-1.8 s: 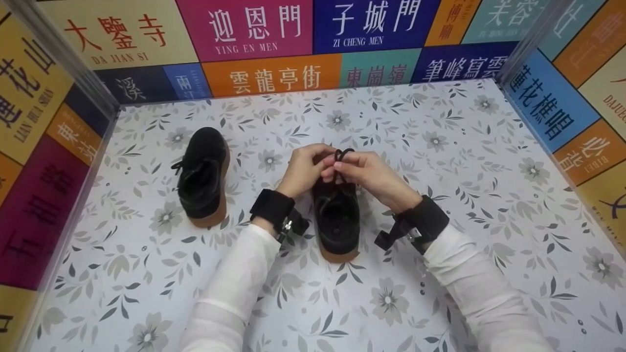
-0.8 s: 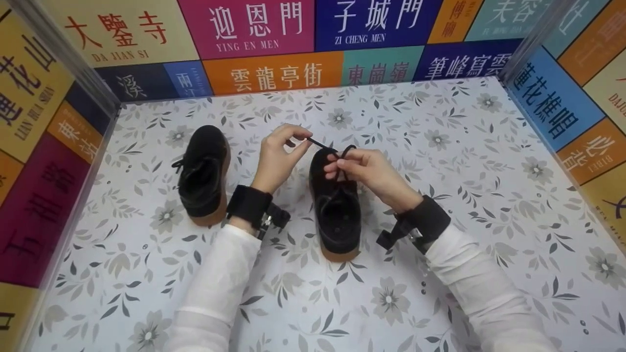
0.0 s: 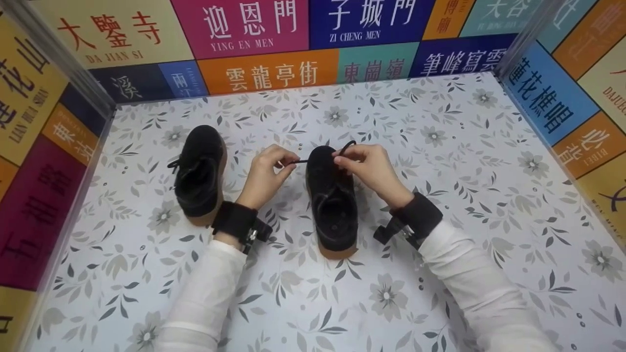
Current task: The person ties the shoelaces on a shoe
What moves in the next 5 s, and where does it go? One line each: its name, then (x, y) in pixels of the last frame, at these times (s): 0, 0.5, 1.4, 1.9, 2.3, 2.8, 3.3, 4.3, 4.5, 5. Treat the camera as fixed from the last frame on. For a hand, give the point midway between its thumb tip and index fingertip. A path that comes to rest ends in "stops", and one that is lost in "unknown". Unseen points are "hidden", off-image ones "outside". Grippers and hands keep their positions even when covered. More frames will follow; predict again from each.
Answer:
left hand: (303, 159) (295, 173) (300, 177) (297, 168) (314, 169) (328, 179) (339, 184) (325, 175) (328, 167) (338, 176)

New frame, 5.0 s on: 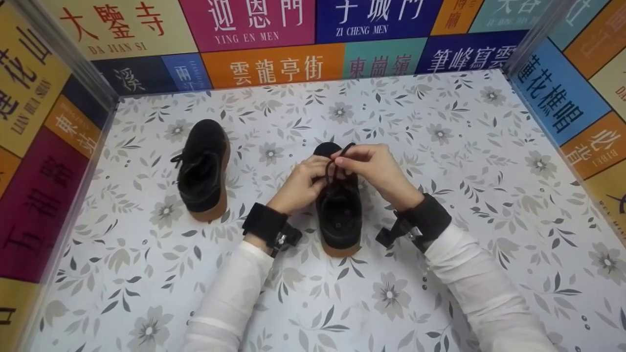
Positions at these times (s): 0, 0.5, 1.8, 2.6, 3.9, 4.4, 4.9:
black shoelace: (335, 168) (335, 168) (335, 172) (335, 179) stops
left hand: (343, 174) (338, 165) (297, 160) (276, 162) (260, 165) (275, 182) (278, 195)
right hand: (339, 156) (339, 155) (349, 157) (367, 168) (377, 196) (376, 184) (369, 171)

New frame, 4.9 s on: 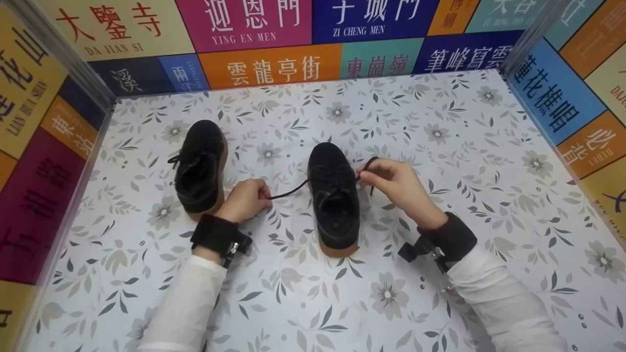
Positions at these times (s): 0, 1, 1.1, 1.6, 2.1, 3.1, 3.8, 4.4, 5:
black shoelace: (333, 181) (334, 179) (334, 179) (333, 177) (335, 174) (339, 164) stops
left hand: (276, 195) (321, 172) (321, 172) (320, 171) (328, 170) (345, 162) (349, 159) (348, 157) (342, 158)
right hand: (366, 171) (360, 167) (360, 167) (359, 162) (351, 159) (345, 155) stops

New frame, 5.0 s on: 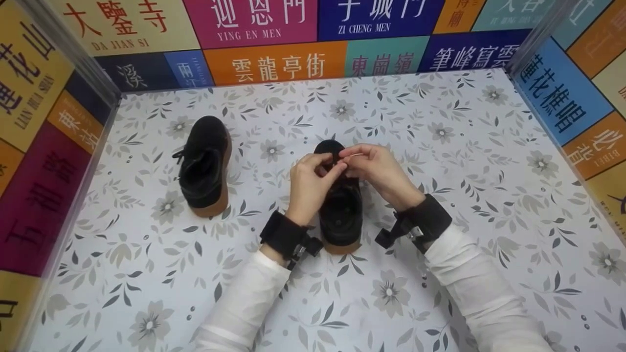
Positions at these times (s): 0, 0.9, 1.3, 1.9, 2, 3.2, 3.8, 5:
black shoelace: (341, 164) (343, 166) (341, 167) (340, 167) (339, 167) (325, 168) (327, 173) (332, 173)
left hand: (345, 155) (343, 158) (343, 157) (341, 155) (339, 153) (285, 158) (274, 171) (327, 168)
right hand: (348, 154) (353, 163) (345, 166) stops

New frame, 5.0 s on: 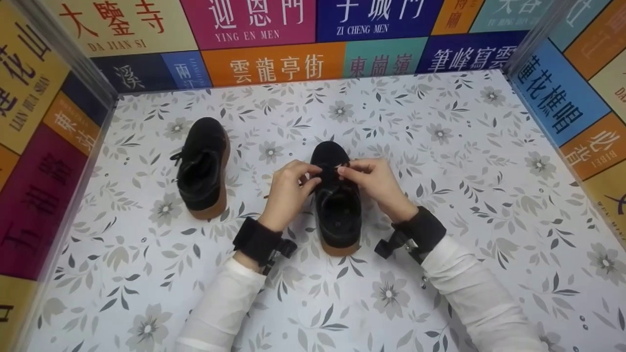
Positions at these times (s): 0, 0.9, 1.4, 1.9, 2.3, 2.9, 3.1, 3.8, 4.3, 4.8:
black shoelace: (331, 175) (333, 172) (338, 173) stops
left hand: (326, 170) (329, 160) (342, 159) (346, 158) (347, 158) (345, 163) (345, 166) (344, 172) (348, 170) (346, 167)

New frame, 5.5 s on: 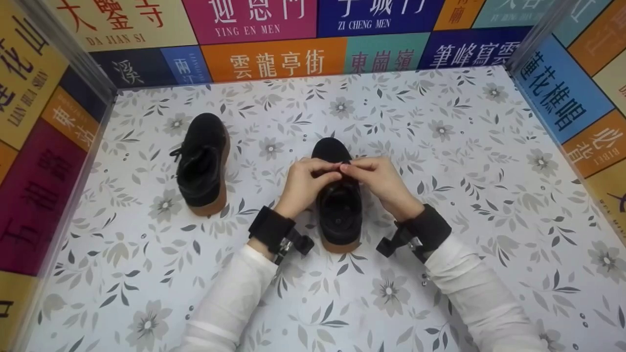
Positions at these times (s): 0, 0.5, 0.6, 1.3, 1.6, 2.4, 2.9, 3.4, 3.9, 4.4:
right hand: (346, 163) (349, 162) (351, 165) (353, 170) (354, 170) (353, 168) (351, 169) (352, 168) (356, 169) (363, 168)

